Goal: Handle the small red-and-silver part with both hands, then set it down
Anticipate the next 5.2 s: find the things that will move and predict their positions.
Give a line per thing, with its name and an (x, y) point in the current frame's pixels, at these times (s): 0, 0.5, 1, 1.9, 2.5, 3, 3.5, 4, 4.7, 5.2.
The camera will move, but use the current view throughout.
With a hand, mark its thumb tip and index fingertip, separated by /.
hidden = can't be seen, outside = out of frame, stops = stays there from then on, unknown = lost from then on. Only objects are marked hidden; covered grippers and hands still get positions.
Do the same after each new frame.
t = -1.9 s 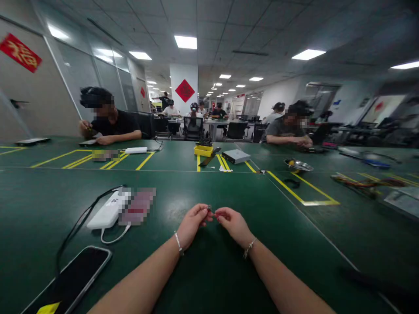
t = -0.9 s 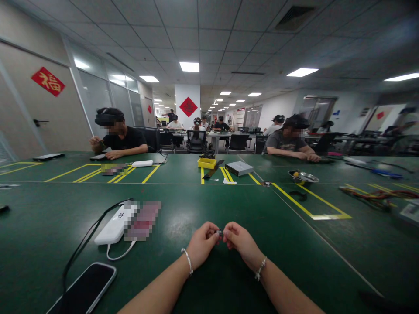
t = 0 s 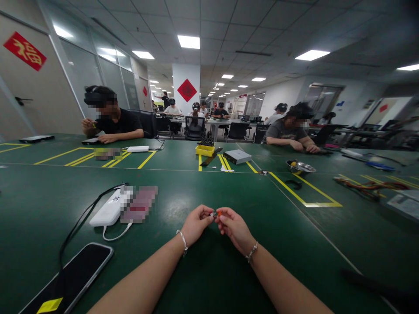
small dark-and-silver connector: (213, 215) (215, 215) (215, 216) (211, 215) (214, 218) (280, 209) (285, 212) (287, 213) hidden hidden
small red cap: (217, 215) (219, 216) (218, 213) (214, 212) (216, 215) (243, 214) (267, 213) (289, 213) hidden hidden
left hand: (215, 218)/(215, 214) (213, 218)/(214, 213) (216, 219)/(215, 216) (212, 219)/(212, 217) (215, 221)/(214, 219) (208, 219)/(209, 213) (208, 223)/(209, 214) stops
right hand: (219, 216)/(218, 213) (222, 212)/(219, 216) (220, 214)/(219, 212) (217, 216)/(213, 209) (216, 217)/(213, 212) (281, 206)/(279, 206) (289, 209)/(286, 207) (215, 228)/(214, 210) (284, 216)/(276, 209) (282, 209)/(277, 207)

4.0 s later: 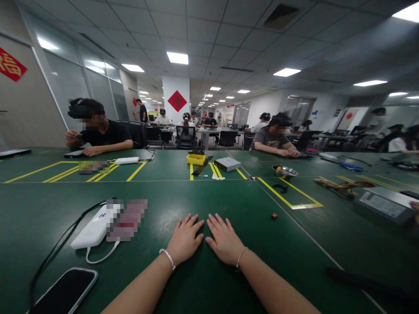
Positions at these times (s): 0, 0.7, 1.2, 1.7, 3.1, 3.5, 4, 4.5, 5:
small dark-and-silver connector: (274, 216) hidden hidden hidden (206, 226) (205, 226) (205, 224) (201, 228) (202, 228)
small red cap: (276, 216) hidden hidden hidden hidden (263, 214) (209, 222) (210, 228) (208, 228)
right hand: (207, 238)/(206, 219) (272, 219)/(266, 213) (270, 213)/(266, 211) (268, 213)/(265, 211) (266, 213)/(268, 206) (262, 217)/(260, 215) (213, 218)/(214, 215) (211, 225)/(214, 223) (210, 225)/(209, 224)

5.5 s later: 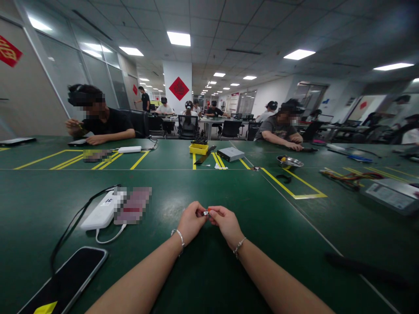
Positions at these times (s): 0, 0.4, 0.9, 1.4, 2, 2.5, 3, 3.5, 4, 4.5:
small dark-and-silver connector: (206, 213) (204, 211) (203, 210) (205, 213) (265, 200) (272, 203) (280, 206) (280, 206) (277, 201) (274, 196)
small red cap: (209, 210) (207, 209) (206, 209) (208, 211) hidden hidden (282, 207) stops
right hand: (209, 212)/(208, 210) (207, 218)/(205, 206) (207, 220)/(204, 205) (207, 215)/(204, 210) (266, 197)/(264, 197) (280, 203)/(277, 205) (235, 203)/(233, 192) (255, 204)/(250, 192) (278, 207)/(272, 203) (272, 198)/(271, 195)

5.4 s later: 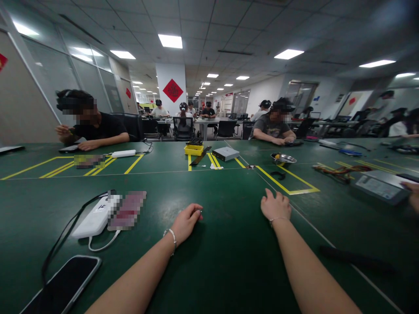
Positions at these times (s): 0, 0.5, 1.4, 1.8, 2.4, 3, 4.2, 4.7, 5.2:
small dark-and-silver connector: (201, 212) (200, 211) (199, 211) (202, 211) (198, 209) (197, 210) (229, 197) (275, 202) (274, 204)
small red cap: (271, 203) (250, 205) (207, 209) (206, 209) (201, 207) (199, 207) hidden hidden (271, 203)
left hand: (199, 211)/(203, 209) (198, 211)/(201, 209) (200, 213)/(201, 211) (202, 214)/(204, 210) (200, 212)/(200, 209) (199, 212)/(198, 209) (203, 217)/(202, 205) (202, 220)/(199, 209) (202, 222)/(202, 210)
right hand: (263, 197)/(265, 190) (259, 203)/(255, 200) (210, 211)/(210, 206) (208, 210)/(208, 206) (208, 206)/(202, 204) (206, 208)/(201, 205) (232, 196)/(230, 194) (278, 200)/(276, 200) (238, 199)/(235, 193)

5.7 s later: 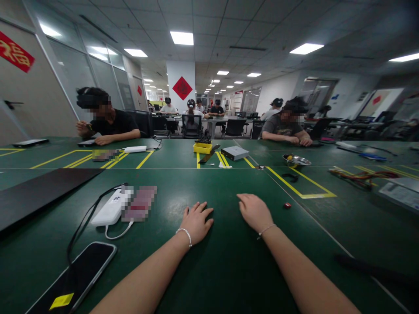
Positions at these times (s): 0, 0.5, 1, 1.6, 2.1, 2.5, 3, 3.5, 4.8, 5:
small dark-and-silver connector: (287, 207) (283, 204) (281, 201) (239, 199) (211, 212) (211, 212) (210, 212) hidden (212, 210) (212, 209)
small red cap: (289, 206) (289, 206) (289, 206) (289, 206) (289, 206) (257, 206) (224, 206) (220, 208) hidden hidden
left hand: (212, 220)/(214, 210) (211, 220)/(213, 210) (211, 221)/(213, 211) (214, 219)/(213, 209) (211, 213)/(214, 211) (211, 212)/(214, 211) (213, 215)/(214, 211) (213, 212)/(211, 212) stops
right hand: (244, 204)/(238, 196) (287, 207)/(279, 202) (282, 203)/(279, 200) (241, 203)/(239, 199) (235, 204)/(234, 194) (282, 207)/(279, 205) (226, 205)/(224, 204) (220, 205)/(218, 204) (216, 207)/(215, 206) (216, 208)/(213, 206)

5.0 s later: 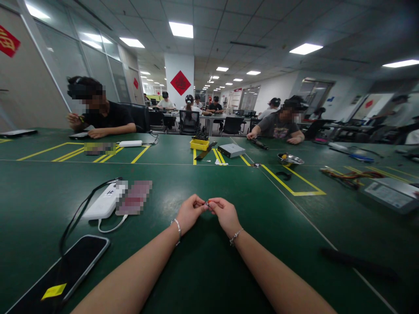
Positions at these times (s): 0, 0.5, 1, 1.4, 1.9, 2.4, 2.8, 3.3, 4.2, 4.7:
small dark-and-silver connector: (207, 203) (205, 204) (205, 202) (204, 203) (204, 203) (233, 203) (255, 203) (280, 203) hidden hidden
small red cap: hidden (208, 203) (207, 203) (207, 203) (207, 203) (235, 203) (257, 203) (282, 202) hidden hidden
left hand: (208, 206)/(204, 205) (207, 204)/(202, 204) (207, 205)/(202, 205) (206, 206)/(203, 206) (208, 207)/(204, 205) (201, 210)/(204, 207) (198, 211)/(202, 206) (201, 214)/(206, 199) stops
right hand: (210, 203)/(208, 201) (209, 204)/(205, 200) (209, 205)/(205, 198) (209, 205)/(205, 200) (209, 204)/(205, 199) (265, 195)/(263, 195) (282, 201)/(279, 203) (219, 209)/(214, 199) (276, 201)/(272, 199) (267, 193)/(266, 191)

